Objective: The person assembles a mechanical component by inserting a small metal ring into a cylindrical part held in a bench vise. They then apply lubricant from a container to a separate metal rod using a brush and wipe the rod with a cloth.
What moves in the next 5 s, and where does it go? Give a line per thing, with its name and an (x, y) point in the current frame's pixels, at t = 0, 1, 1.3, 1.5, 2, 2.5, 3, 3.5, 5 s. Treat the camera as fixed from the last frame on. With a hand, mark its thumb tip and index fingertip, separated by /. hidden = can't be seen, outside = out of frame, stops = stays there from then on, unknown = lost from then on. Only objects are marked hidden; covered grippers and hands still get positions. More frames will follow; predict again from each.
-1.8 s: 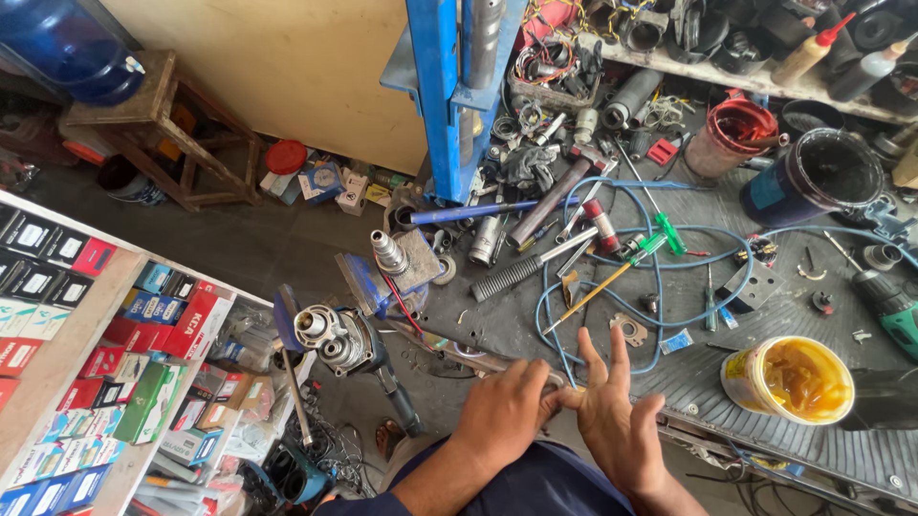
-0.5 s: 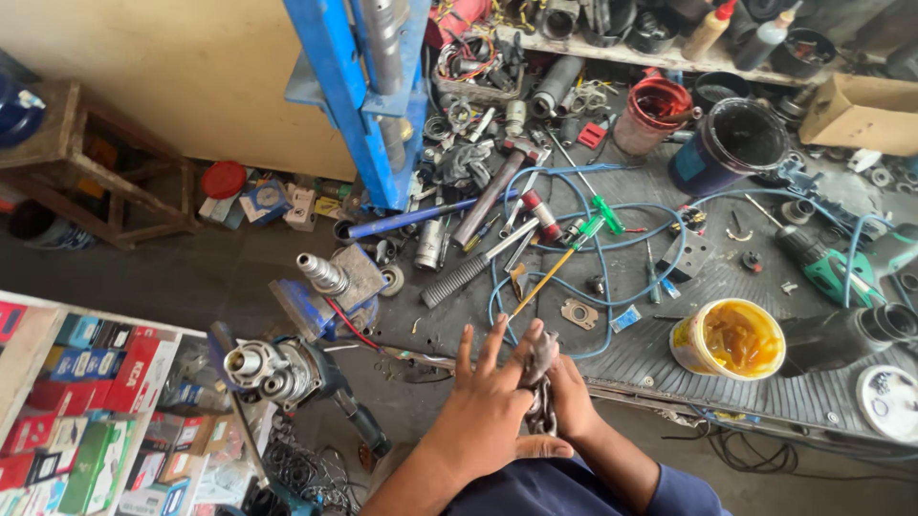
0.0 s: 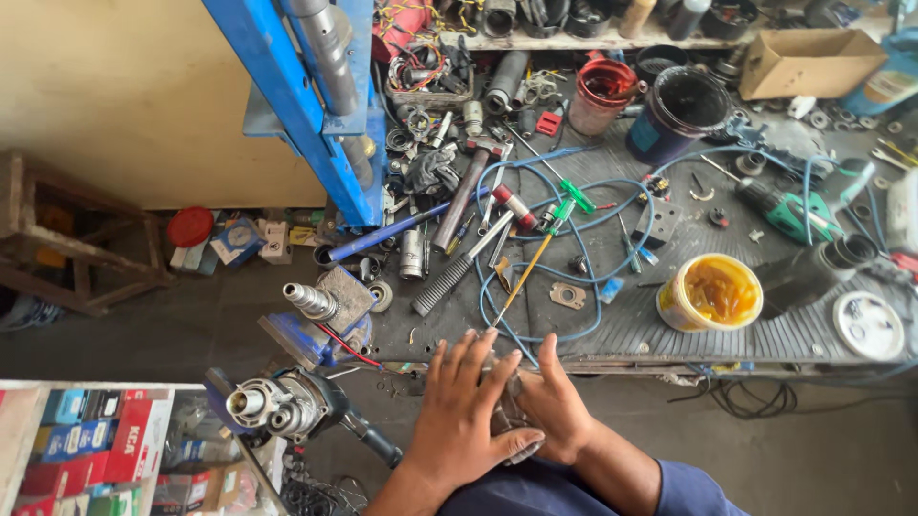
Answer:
grey striped cloth rag: (512, 413) (456, 445) (493, 409) (495, 345) (597, 348) (603, 343) (605, 344) (610, 339) (616, 295)
yellow grease tub: (711, 294) (711, 294) (711, 294) (711, 294) (709, 298) (790, 347) (727, 314) (737, 302) (733, 293)
left hand: (540, 433)/(512, 351) (454, 417)/(464, 406) (493, 384)/(498, 378) (512, 334)/(493, 318) (619, 351)/(604, 321) (620, 355)/(609, 323) (620, 355)/(610, 325) (624, 358)/(613, 331) (637, 319)/(619, 293)
right hand: (554, 336)/(466, 360) outside/(512, 413) (603, 511)/(568, 368) (615, 384)/(621, 349) (667, 324)/(755, 272) (737, 364)/(780, 331) (695, 342)/(744, 302) (702, 334)/(745, 292) (718, 330)/(780, 299)

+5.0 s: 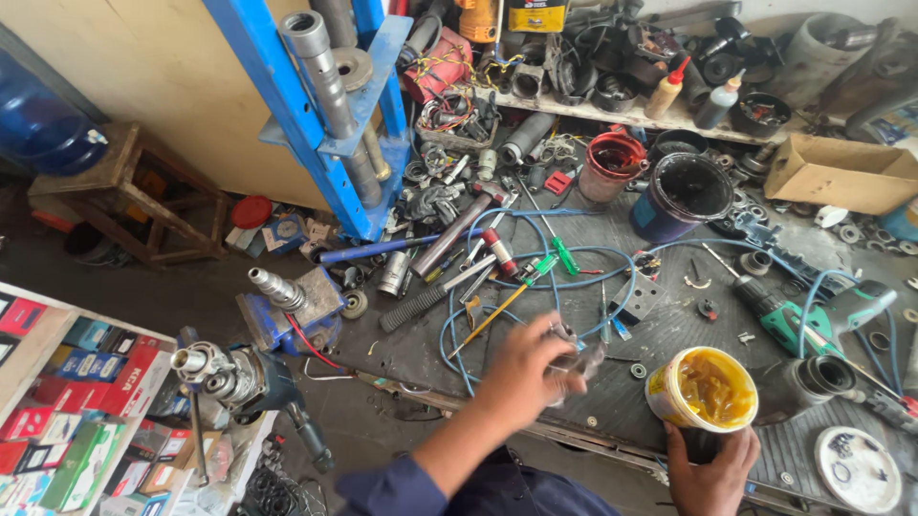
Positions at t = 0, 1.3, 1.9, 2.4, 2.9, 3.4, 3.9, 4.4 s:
grey striped cloth rag: (571, 358) (548, 357) stops
small metal pin: hidden (478, 275) (388, 436) (187, 496) (165, 387) hidden hidden hidden
left hand: (577, 386)/(563, 354) (496, 275)/(482, 241) (379, 461)/(351, 441) (192, 502)/(191, 475) (179, 393)/(171, 375) (190, 395)/(196, 375) (210, 382)/(201, 384) (195, 391)/(196, 375)
right hand: (669, 422)/(733, 404) (557, 395)/(560, 373) (421, 449)/(410, 428) (242, 494)/(224, 483) (288, 456)/(299, 404) (320, 424)/(319, 382) (272, 396)/(270, 365) (246, 377)/(233, 349)

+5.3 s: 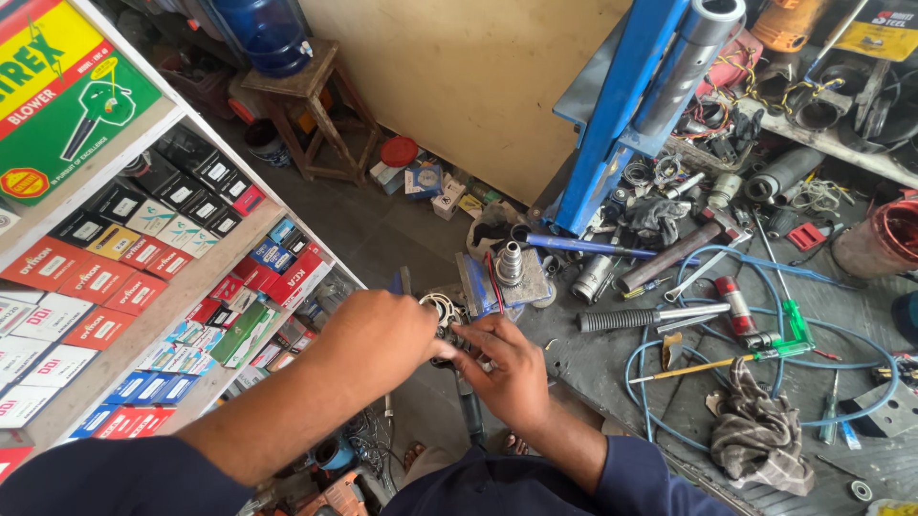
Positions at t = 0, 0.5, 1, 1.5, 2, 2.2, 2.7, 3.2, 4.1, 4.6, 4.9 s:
left hand: (441, 352)/(408, 338) (420, 339)/(426, 330) (420, 345)/(423, 333) (453, 323)/(419, 349) (434, 361)/(373, 397) (410, 369)/(364, 415) (348, 367)/(326, 400) (313, 389)/(302, 420) (333, 390)/(327, 418) (350, 340)/(349, 342) (425, 286)/(424, 228)
right hand: (454, 356)/(455, 323) (460, 354)/(466, 319) (485, 359)/(485, 329) (488, 361)/(485, 333) (476, 361)/(480, 336) (466, 354)/(477, 335) (429, 346)/(458, 337) (438, 331)/(457, 337) (435, 334)/(453, 336) (451, 356)/(461, 323) (459, 388)/(481, 359)

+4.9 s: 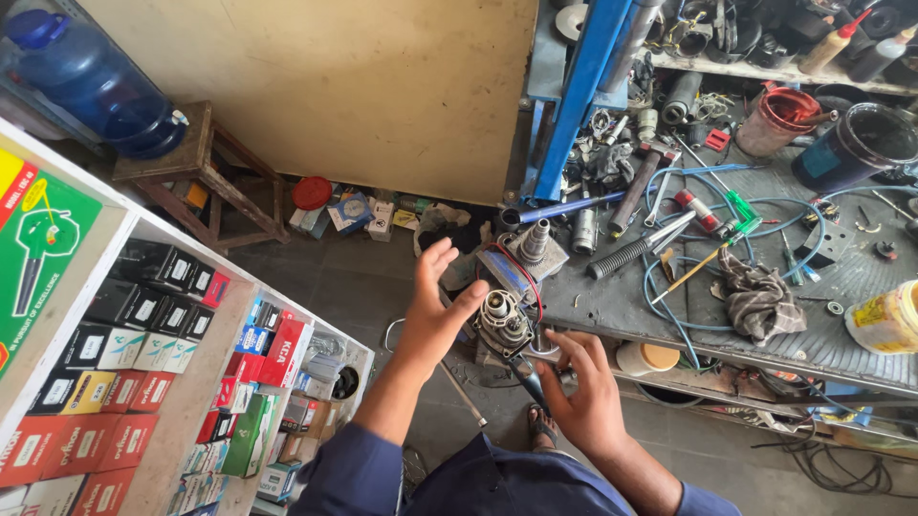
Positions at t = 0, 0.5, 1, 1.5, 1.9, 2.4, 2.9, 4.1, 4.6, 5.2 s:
left hand: (483, 288)/(448, 240) (510, 298)/(464, 236) (506, 296)/(471, 237) (466, 269)/(439, 238) (499, 313)/(493, 275) (504, 320)/(506, 292) (467, 253)/(458, 213) (512, 285)/(504, 245) (510, 294)/(502, 246) (512, 295)/(496, 243)
right hand: (540, 368)/(551, 332) (577, 379)/(588, 345) (577, 387)/(584, 353) (498, 330)/(528, 323) (507, 331)/(519, 318) (540, 369)/(554, 333) (541, 373)/(551, 338) (534, 356)/(544, 327) (502, 334)/(523, 315) (513, 339)/(529, 298)

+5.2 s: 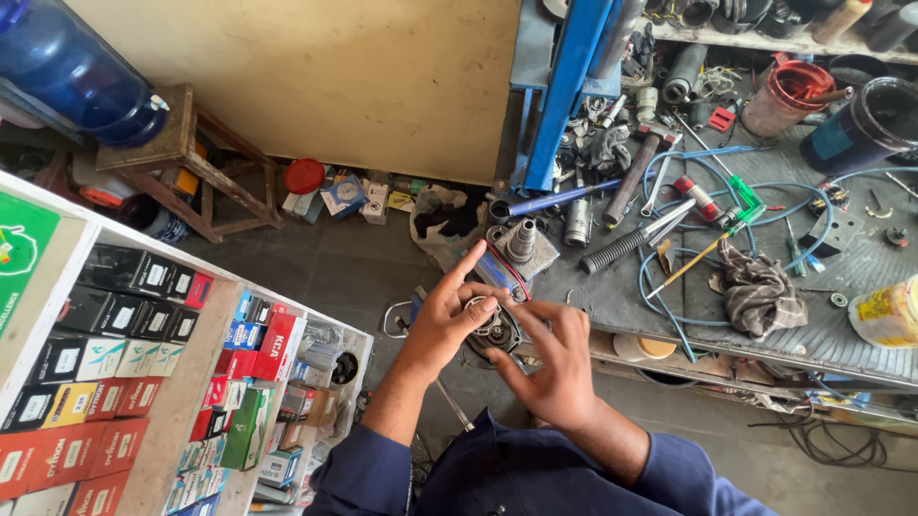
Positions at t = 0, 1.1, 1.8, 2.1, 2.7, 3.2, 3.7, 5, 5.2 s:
grey striped cloth rag: (762, 297) (762, 297) (762, 297) (762, 297) (769, 328) (778, 333) (696, 322) (722, 234) (722, 234)
left hand: (496, 302)/(480, 243) (490, 304)/(446, 236) (439, 323)/(410, 259) (513, 403)/(460, 374) (789, 359)/(768, 286) (839, 331)/(844, 292) (747, 326)/(720, 296) (548, 419)/(540, 404) (501, 418)/(498, 405)
right hand: (497, 348)/(513, 307) (548, 351)/(558, 322) (589, 393)/(603, 366) (692, 334)/(720, 308) (872, 316)/(862, 299) (819, 354)/(852, 308) (732, 326)/(736, 288) (511, 252)/(504, 223) (521, 248)/(518, 229)

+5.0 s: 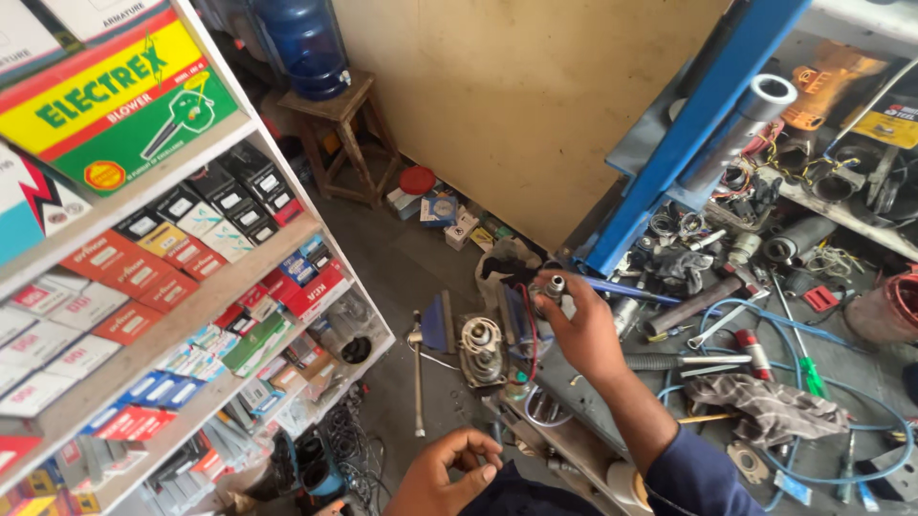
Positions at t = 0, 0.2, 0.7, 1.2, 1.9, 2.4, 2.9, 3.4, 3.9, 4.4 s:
stepped steel spindle cylinder with gear: (549, 294) (554, 299) (597, 423) (661, 496) outside outside outside outside outside outside
left hand: (493, 469)/(495, 454) (451, 441)/(456, 430) (463, 473)/(494, 429) outside/(637, 485) outside outside outside outside outside outside
right hand: (538, 300)/(544, 273) (549, 303)/(555, 286) (634, 415)/(611, 399) outside/(691, 490) outside outside outside outside outside outside

